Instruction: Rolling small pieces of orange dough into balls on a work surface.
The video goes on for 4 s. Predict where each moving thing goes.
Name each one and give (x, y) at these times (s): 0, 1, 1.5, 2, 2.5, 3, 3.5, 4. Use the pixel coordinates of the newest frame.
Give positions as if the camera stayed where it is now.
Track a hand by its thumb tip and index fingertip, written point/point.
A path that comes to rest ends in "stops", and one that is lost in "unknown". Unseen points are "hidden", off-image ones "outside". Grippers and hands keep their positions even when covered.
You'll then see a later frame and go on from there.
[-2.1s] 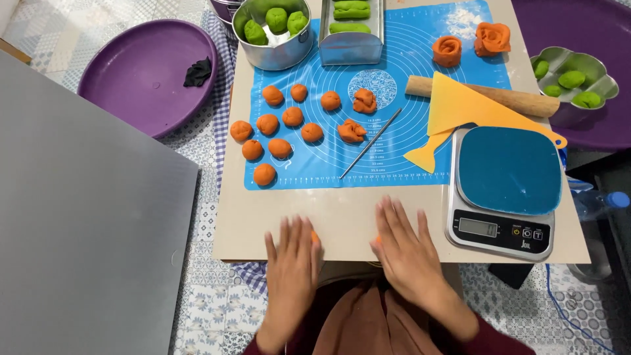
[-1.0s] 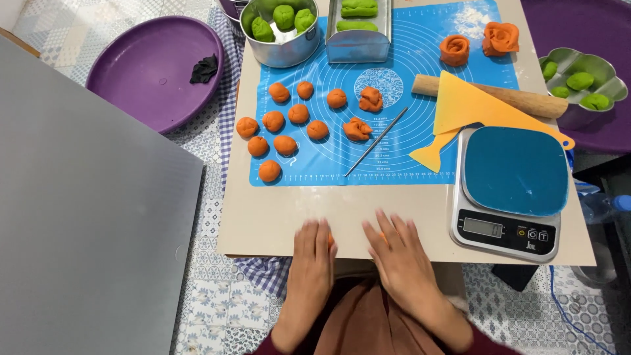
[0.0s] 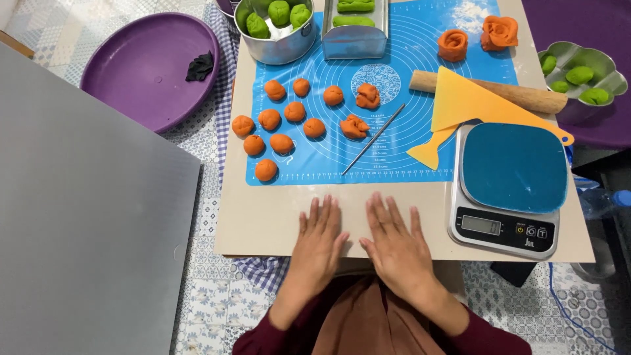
left hand: (348, 233)/(336, 200) (342, 202)/(327, 174) (328, 207)/(307, 183) (324, 235)/(310, 206) (332, 249)/(321, 218) (351, 241)/(340, 212) (343, 212)/(330, 188) (332, 207)/(313, 181)
right hand: (361, 237)/(366, 199) (346, 199)/(354, 164) (354, 203)/(366, 169) (369, 223)/(379, 187) (368, 244)/(372, 208) (365, 238)/(363, 203) (349, 218)/(355, 187) (349, 205)/(360, 170)

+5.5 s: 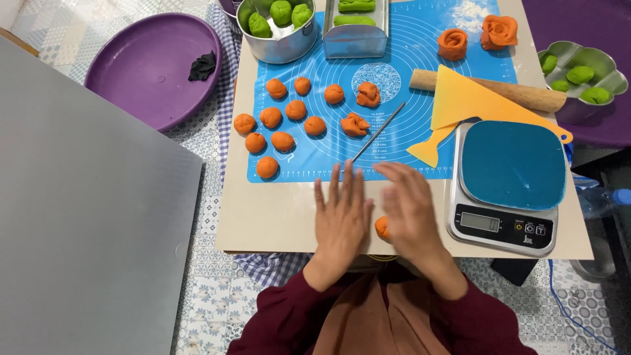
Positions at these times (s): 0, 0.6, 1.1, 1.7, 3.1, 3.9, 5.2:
orange dough ball: (386, 228) (411, 251) (390, 234) stops
left hand: (370, 198)/(357, 172) (321, 205)/(301, 176) (290, 210)/(277, 177) (341, 199)/(324, 171) (340, 210)/(330, 184) (342, 229)/(328, 202) (344, 232)/(339, 206)
right hand: (384, 191)/(371, 169) (382, 246)/(391, 214) (419, 212)/(407, 174) (347, 200)/(356, 169) (346, 215)/(352, 184) (355, 233)/(362, 199) (353, 228)/(350, 198)

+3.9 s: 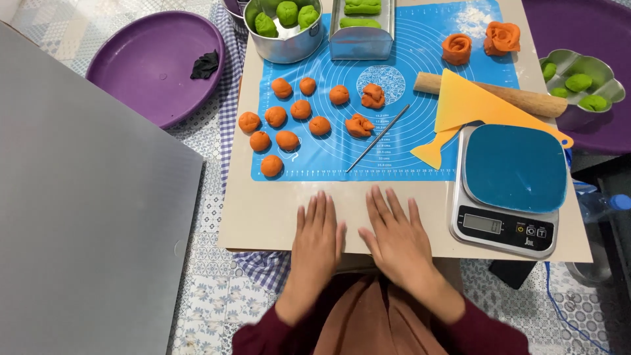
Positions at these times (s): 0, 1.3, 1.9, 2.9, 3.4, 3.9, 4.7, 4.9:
left hand: (345, 225)/(332, 199) (347, 229)/(343, 202) (351, 220)/(349, 193) (328, 204)/(313, 183) (330, 248)/(321, 220) (352, 233)/(344, 205) (296, 221)/(284, 189) (320, 239)/(321, 210)
right hand: (358, 229)/(365, 197) (356, 225)/(353, 195) (355, 217)/(353, 190) (368, 206)/(377, 181) (384, 245)/(386, 211) (368, 237)/(368, 206) (396, 220)/(397, 184) (405, 225)/(400, 197)

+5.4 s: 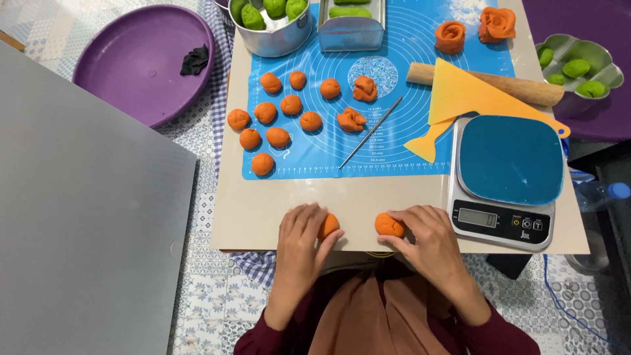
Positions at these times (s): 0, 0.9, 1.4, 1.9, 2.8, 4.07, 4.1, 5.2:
orange dough ball: (326, 227) (319, 237) (314, 243) hidden hidden hidden hidden (317, 217)
orange dough ball: (389, 225) hidden hidden hidden hidden hidden hidden (362, 220)
left hand: (338, 231)/(324, 207) (321, 198)/(303, 177) (334, 236)/(315, 207) (344, 248)/(333, 219) (325, 211)/(311, 185) (334, 210)/(322, 185) (337, 211)/(332, 185) (296, 185)/(296, 163)
right hand: (379, 242)/(389, 213) (363, 209)/(370, 178) (376, 254)/(377, 223) (372, 250)/(370, 220) (368, 203)/(376, 173) (351, 211)/(354, 182) (349, 210)/(348, 181) (382, 169)/(363, 153)

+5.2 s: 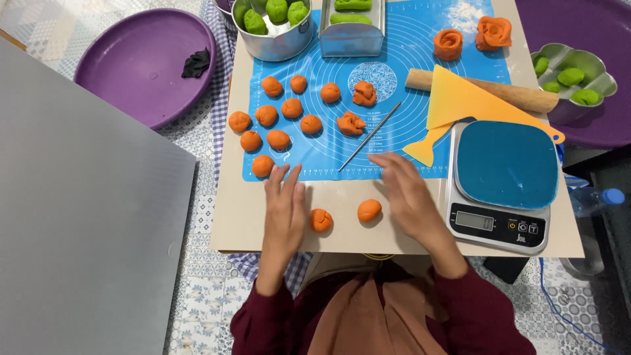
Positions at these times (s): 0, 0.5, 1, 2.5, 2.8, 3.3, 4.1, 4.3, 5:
left hand: (301, 188)/(301, 166) (314, 212)/(297, 187) (319, 232)/(314, 207) (306, 230)/(301, 222) (330, 241)/(318, 224) (325, 231)/(320, 231) (333, 235)/(328, 226) (319, 233)/(319, 217) (311, 216)/(309, 238)
right hand: (386, 173)/(366, 158) (353, 210)/(358, 179) (381, 203)/(365, 186) (390, 203)/(370, 192) (389, 204)/(369, 193) stops

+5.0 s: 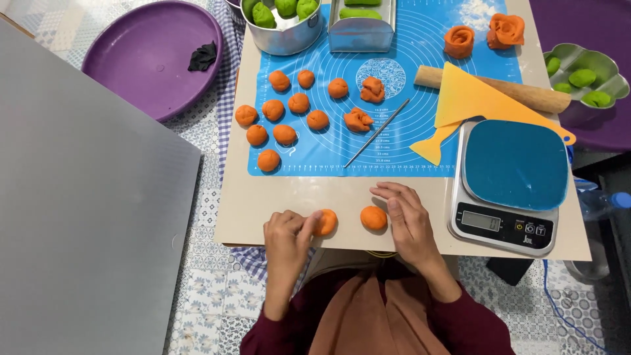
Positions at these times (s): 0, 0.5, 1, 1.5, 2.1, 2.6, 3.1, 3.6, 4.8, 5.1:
orange dough ball: (324, 222) (323, 221) (322, 219) (320, 218) hidden hidden hidden hidden (311, 234) hidden
orange dough ball: (374, 218) (374, 218) (374, 218) (371, 223) hidden hidden (402, 231) (402, 230) (399, 232) hidden
left hand: (316, 211)/(313, 232) (358, 219)/(333, 186) (352, 196)/(328, 165) (323, 221)/(325, 211) (340, 195)/(330, 170) (327, 191)/(314, 165) (314, 223)/(299, 201) (325, 245)/(323, 219) (311, 239)/(307, 211) (344, 223)/(345, 199)
right hand: (395, 199)/(371, 191) (396, 198)/(371, 188) (395, 199)/(371, 190) (360, 231)/(361, 208) (355, 198)/(360, 174) (362, 192)/(368, 163) (391, 235)/(393, 202) (383, 242)/(382, 213) (397, 247)/(396, 212) (350, 219)/(349, 199)

